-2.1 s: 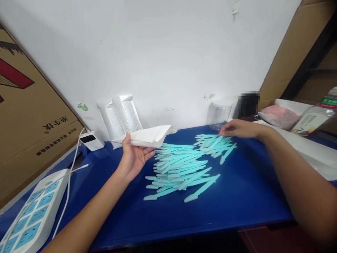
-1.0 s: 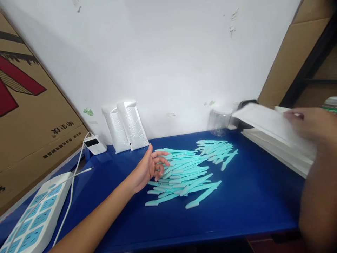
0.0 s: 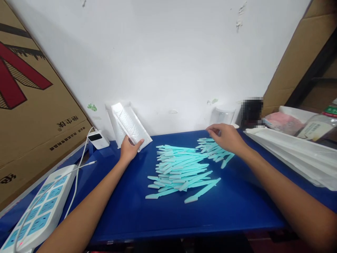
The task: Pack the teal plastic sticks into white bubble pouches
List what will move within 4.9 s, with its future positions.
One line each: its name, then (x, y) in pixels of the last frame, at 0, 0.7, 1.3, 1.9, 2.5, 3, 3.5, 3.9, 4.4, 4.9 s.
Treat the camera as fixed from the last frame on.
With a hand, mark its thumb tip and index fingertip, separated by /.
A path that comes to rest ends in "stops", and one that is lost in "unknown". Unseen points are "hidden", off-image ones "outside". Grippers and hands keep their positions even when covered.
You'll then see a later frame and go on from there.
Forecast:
white bubble pouch: (131, 126) (167, 143) (171, 134) (160, 139) (169, 125) (180, 120) (165, 133) (163, 136) (162, 136) (160, 135)
bunch of teal plastic sticks: hidden hidden hidden hidden hidden (199, 149) (200, 145) (199, 151) (200, 142) (202, 140)
left hand: (144, 140)/(135, 138) (148, 143)/(154, 133) (146, 136)/(150, 137) (147, 136)/(147, 140) (157, 117)/(157, 114) (174, 119)/(157, 100) (145, 126)/(145, 127) (149, 131)/(150, 132) (147, 131)/(148, 132) (145, 132)/(146, 132)
right hand: (209, 132)/(206, 132) (185, 143)/(180, 143) (198, 135)/(191, 132) (186, 144)/(180, 140) (189, 143)/(185, 142) (191, 142)/(190, 146) (193, 134)/(202, 144) (192, 136)/(197, 147) (198, 132)/(211, 141) (205, 130)/(218, 138)

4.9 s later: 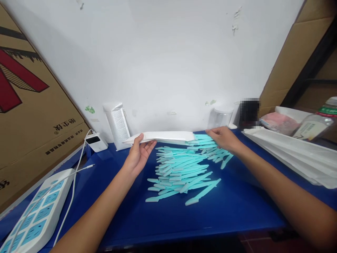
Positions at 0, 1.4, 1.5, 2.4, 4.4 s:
white bubble pouch: (160, 137) (164, 137) (163, 136) (170, 136) hidden
bunch of teal plastic sticks: (202, 141) (212, 144) (212, 144) hidden hidden
left hand: (144, 134)/(145, 134) (141, 135)/(145, 134) (139, 134)/(145, 134) (158, 139)/(148, 125) (143, 139)/(136, 133)
right hand: (204, 131)/(217, 139) (214, 132)/(218, 138) (212, 132)/(215, 138) (187, 147)/(185, 145) unknown

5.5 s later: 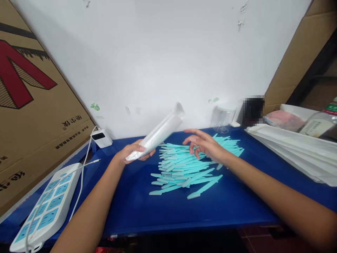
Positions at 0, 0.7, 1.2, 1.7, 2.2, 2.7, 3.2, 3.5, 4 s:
white bubble pouch: (157, 135) (161, 147) (171, 131) (164, 139) (162, 139) (156, 135) (180, 114) (171, 125) (151, 133)
bunch of teal plastic sticks: hidden hidden hidden hidden hidden hidden (195, 147) (202, 147) (194, 137)
left hand: (144, 151)/(158, 145) (142, 151)/(160, 151) (139, 126)/(150, 131) (155, 134)/(149, 128) (159, 144)/(150, 124) (163, 134)/(159, 134) (196, 112)/(177, 104) (180, 121)/(172, 125) (151, 129)/(147, 129)
right hand: (191, 139)/(184, 134) (193, 142)/(186, 135) (193, 132)/(193, 133) (191, 137)/(186, 137) (185, 144)/(186, 147) (182, 149)/(179, 151) (188, 143)/(189, 146) (192, 139)/(200, 144) (197, 129)/(211, 138)

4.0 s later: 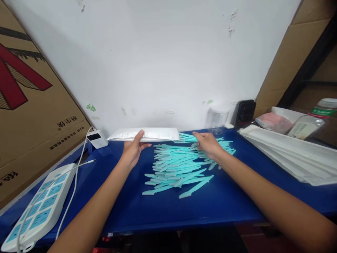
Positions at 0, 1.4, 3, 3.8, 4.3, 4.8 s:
white bubble pouch: (145, 134) (142, 135) (154, 132) (285, 125) (252, 137) (252, 137)
left hand: (144, 131)/(142, 131) (139, 129)/(142, 132) (138, 124)/(150, 128) (166, 149)/(165, 146) (178, 172)/(175, 150) (167, 151)/(167, 147)
right hand: (190, 131)/(204, 140) (185, 143)/(188, 152) (174, 152)/(173, 135) (286, 109)/(287, 109) (218, 145)/(214, 142) (213, 155)/(213, 153)

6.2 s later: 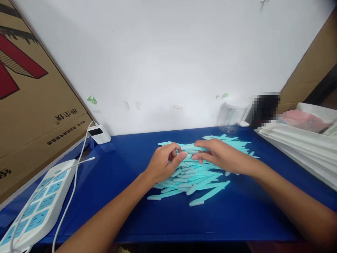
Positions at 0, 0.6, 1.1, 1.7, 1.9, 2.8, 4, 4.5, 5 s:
few teal plastic sticks: (192, 148) (190, 154) (182, 145) (181, 146) (181, 146) (179, 148) (180, 149) (179, 148) (199, 128)
small clear plastic caps: hidden hidden hidden hidden hidden hidden hidden (163, 146) (150, 139)
left hand: (185, 153)/(181, 155) (190, 158)/(182, 159) (176, 143)/(170, 152) (175, 141)/(170, 148) (174, 140)/(168, 146) (168, 139)/(160, 154) (172, 140)/(165, 157) (172, 137)/(164, 155) (145, 126)/(141, 143)
right hand: (193, 157)/(202, 159) (186, 164)/(190, 169) (190, 150)/(200, 158) (187, 152)/(197, 162) (187, 151)/(192, 162) (185, 154)/(197, 164) (187, 151)/(196, 160) (188, 147)/(192, 156) (207, 127)/(206, 136)

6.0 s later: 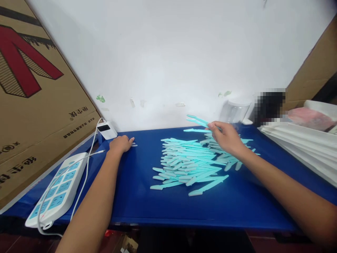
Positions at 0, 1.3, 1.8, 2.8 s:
few teal plastic sticks: (200, 124) (201, 122) (178, 136) (152, 139)
left hand: (134, 138)/(129, 144) (144, 131)/(141, 132) (189, 146)/(198, 146) (153, 143)/(149, 147)
right hand: (208, 124)/(208, 133) (210, 120)/(210, 131) (191, 141)/(192, 153) (198, 133)/(195, 141)

